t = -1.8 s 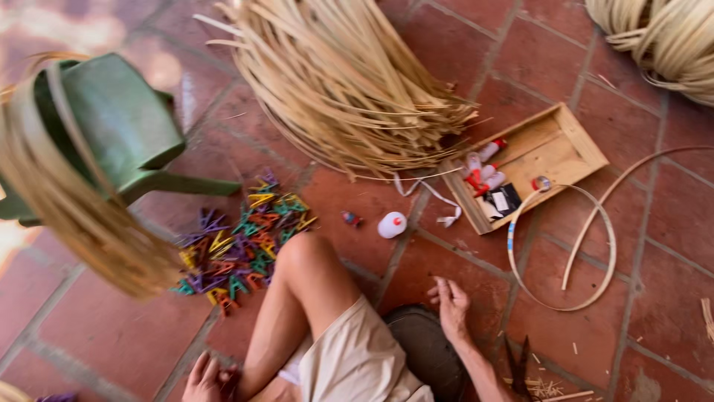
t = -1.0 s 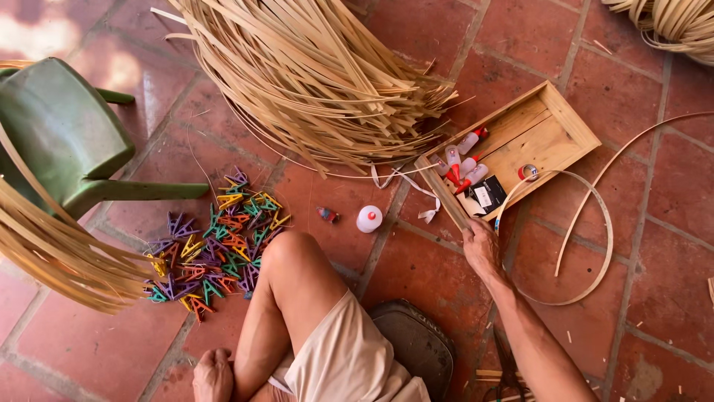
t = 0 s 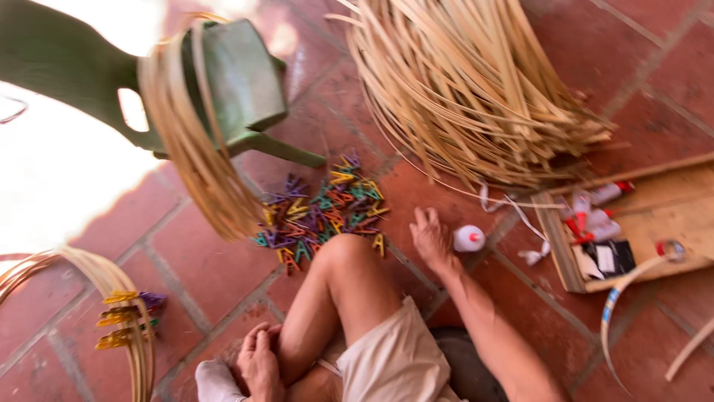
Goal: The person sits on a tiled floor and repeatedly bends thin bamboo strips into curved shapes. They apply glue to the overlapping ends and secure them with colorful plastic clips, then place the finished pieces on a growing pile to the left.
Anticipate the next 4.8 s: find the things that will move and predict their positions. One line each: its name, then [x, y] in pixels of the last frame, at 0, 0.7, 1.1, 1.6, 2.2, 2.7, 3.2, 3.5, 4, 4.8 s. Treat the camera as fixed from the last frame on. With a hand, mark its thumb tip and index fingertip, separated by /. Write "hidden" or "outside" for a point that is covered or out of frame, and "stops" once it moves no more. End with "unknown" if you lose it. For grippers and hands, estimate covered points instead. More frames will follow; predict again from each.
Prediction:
red and teal thumb guard: [421, 292] [266, 395] outside outside outside outside [123, 398] outside outside hidden
left hand: [261, 330]/[267, 324] [265, 395]/[284, 378] outside outside outside [156, 386]/[172, 366] [178, 340]/[194, 327] [146, 382]/[149, 388] [202, 389]/[192, 387] [321, 346]/[340, 341]
right hand: [412, 226]/[418, 212] [321, 371]/[306, 341] outside outside outside unknown

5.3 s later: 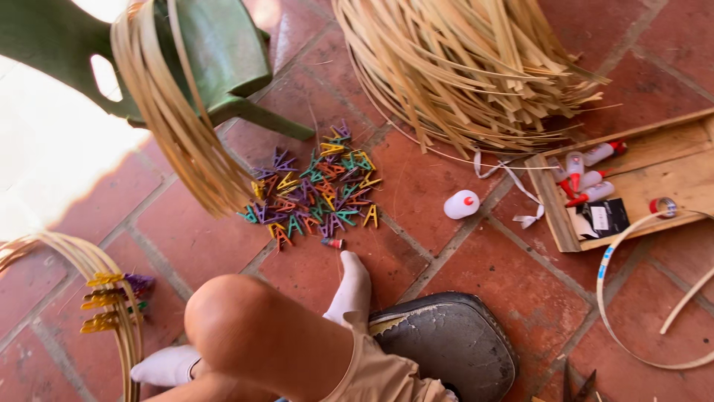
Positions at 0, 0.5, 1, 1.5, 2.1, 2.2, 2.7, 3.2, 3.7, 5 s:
red and teal thumb guard: hidden hidden outside outside outside outside outside outside outside [203, 314]
blue and red striped finger guard: [332, 242] [347, 252] [379, 272] [269, 313] [222, 325] [218, 324] [245, 300] [234, 314] [231, 317] [267, 309]
left hand: [318, 318]/[337, 307] outside/[266, 394] outside outside/[156, 391] outside/[108, 366] outside/[112, 360] outside/[43, 355] outside/[60, 344] outside/[63, 332] [197, 307]/[222, 298]
right hand: [316, 352]/[309, 345] [314, 243]/[321, 242] [362, 326]/[348, 303] [182, 359]/[164, 330] [88, 348]/[108, 322] [83, 346]/[100, 315] [118, 334]/[120, 304] [145, 320]/[151, 309] [144, 335]/[129, 307] [261, 235]/[261, 237]

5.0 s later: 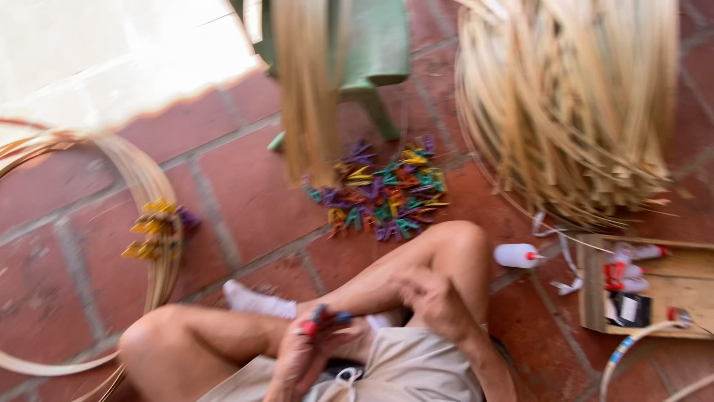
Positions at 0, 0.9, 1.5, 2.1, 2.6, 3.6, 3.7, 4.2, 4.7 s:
red and teal thumb guard: [314, 320] [305, 283] [293, 287] [292, 279] [290, 279] [288, 277] [287, 276] [291, 279] [295, 280]
blue and red striped finger guard: [339, 319] [329, 285] [317, 286] [314, 279] [312, 278] [308, 276] [308, 276] [312, 279] [316, 281]
thin curved bamboo strip: hidden [346, 3] outside outside outside outside outside outside outside
thin curved bamboo strip: hidden hidden [328, 4] outside outside [308, 11] [309, 10] [306, 20] [309, 30]
left hand: [312, 313]/[331, 308] [305, 278]/[326, 271] [290, 278]/[314, 268] [292, 270]/[312, 261] [286, 271]/[310, 262] [287, 268]/[312, 256] [287, 268]/[312, 256] stops
right hand: [416, 272]/[411, 272] [343, 104]/[349, 99] [350, 89]/[350, 78] [332, 89]/[339, 89] [338, 87]/[344, 86] [366, 71]/[368, 66] [364, 75]/[367, 71] [334, 84]/[329, 86] [363, 76]/[367, 60]

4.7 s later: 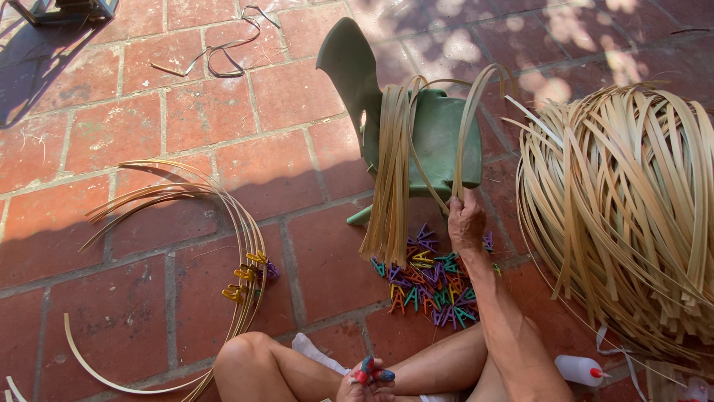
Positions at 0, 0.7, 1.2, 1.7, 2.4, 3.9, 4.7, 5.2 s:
red and teal thumb guard: [364, 370] [445, 265] [373, 161] outside outside [372, 397] [359, 397] outside
blue and red striped finger guard: [384, 375] [441, 236] [420, 179] outside hidden [350, 367] [348, 377] [359, 391]
thin curved bamboo strip: [469, 106] [503, 148] [512, 204] [362, 194] [310, 209] [361, 226] [320, 259] [340, 259]
thin curved bamboo strip: [415, 156] [443, 156] [420, 251] outside [304, 344] [334, 315] outside outside
left hand: [364, 355]/[384, 350] [441, 260]/[444, 235] [372, 162]/[401, 164] outside outside/[307, 375] [379, 382]/[367, 344] [371, 384]/[357, 339] outside/[369, 357]
right hand: [455, 196]/[458, 184] [446, 237]/[445, 228] [477, 391]/[471, 375] outside/[400, 386] [310, 270]/[302, 285] [372, 333]/[365, 307] [355, 354]/[329, 316] [530, 342]/[534, 336]

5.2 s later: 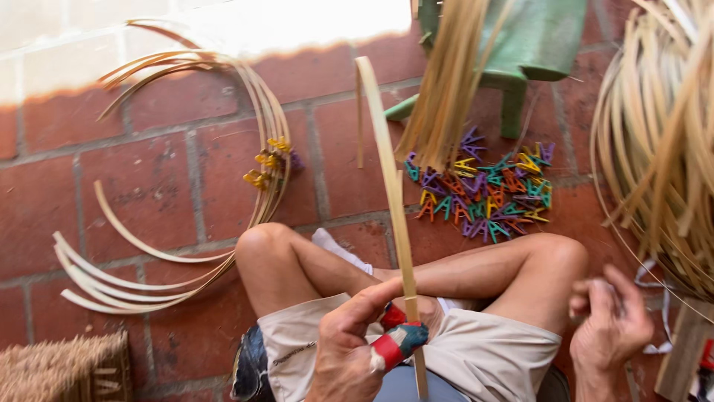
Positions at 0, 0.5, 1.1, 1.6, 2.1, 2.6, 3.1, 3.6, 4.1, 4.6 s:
white glue bottle with red nozzle: hidden [621, 291] [628, 271] [560, 281] [568, 282] [639, 234] [598, 267] stops
red and teal thumb guard: [398, 344] [452, 338] [448, 338] [447, 342] [446, 341] [429, 336] [420, 329] [444, 331] [443, 355] [445, 369]
blue and red striped finger guard: [393, 317] [443, 314] [439, 316] [435, 319] [435, 318] [423, 314] [416, 307] [435, 307] [434, 332] [435, 348]
thin curved bamboo strip: [386, 156] [429, 150] [428, 165] [431, 159] [429, 158] [415, 168] [403, 150] [405, 142] [427, 163] [443, 165]
thin curved bamboo strip: [419, 374] [460, 367] [456, 378] [444, 387] [443, 385] [444, 371] [446, 263] [444, 248] [434, 278] [428, 272]
purple plastic clip: hidden hidden hidden hidden hidden hidden hidden hidden [502, 316] [491, 338]
left hand: [420, 338]/[408, 281] [468, 333]/[459, 280] [466, 332]/[452, 276] [464, 336]/[456, 279] [464, 336]/[456, 278] [445, 332]/[435, 280] [414, 340]/[415, 285] [454, 330]/[439, 291] [458, 350]/[450, 310] [459, 365]/[451, 322]
right hand: [596, 283]/[603, 277] [602, 274]/[652, 284] [591, 299]/[625, 242] [545, 304]/[540, 246] [567, 296]/[533, 255] [615, 247]/[661, 218] [583, 283]/[612, 284] [518, 202]/[513, 197] [538, 325]/[515, 304] [524, 353]/[496, 331]

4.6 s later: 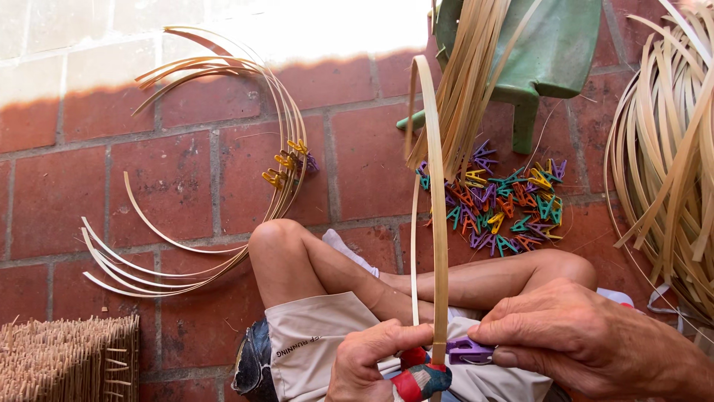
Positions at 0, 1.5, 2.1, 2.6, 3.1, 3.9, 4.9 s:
red and teal thumb guard: [421, 382] [439, 334] [406, 370] [225, 307] outside [246, 195] [327, 218]
blue and red striped finger guard: [413, 358] hidden hidden [259, 285] [256, 231] [253, 191] [343, 212]
thin curved bamboo strip: [435, 168] [450, 154] [439, 155] [210, 137] [54, 118] [259, 89] [259, 89]
thin curved bamboo strip: [414, 279] [435, 253] [406, 216] [393, 295] [286, 251] [173, 204] [173, 204]
purple plastic clip: [469, 351] [490, 305] [376, 269] [277, 239] outside hidden hidden
yellow plastic clip: hidden [546, 172] [364, 323] [196, 261] outside [265, 173] [265, 173]
left hand: [436, 380]/[432, 332] [446, 331]/[445, 316] [427, 353]/[419, 347] [209, 311]/[231, 272] outside [252, 186]/[256, 179] [322, 215]/[337, 205]
right hand: [503, 370]/[475, 344] [534, 178]/[544, 174] [357, 350]/[383, 327] [517, 188]/[502, 138] [493, 239]/[491, 232] [483, 108]/[484, 105] [477, 51]/[478, 55]

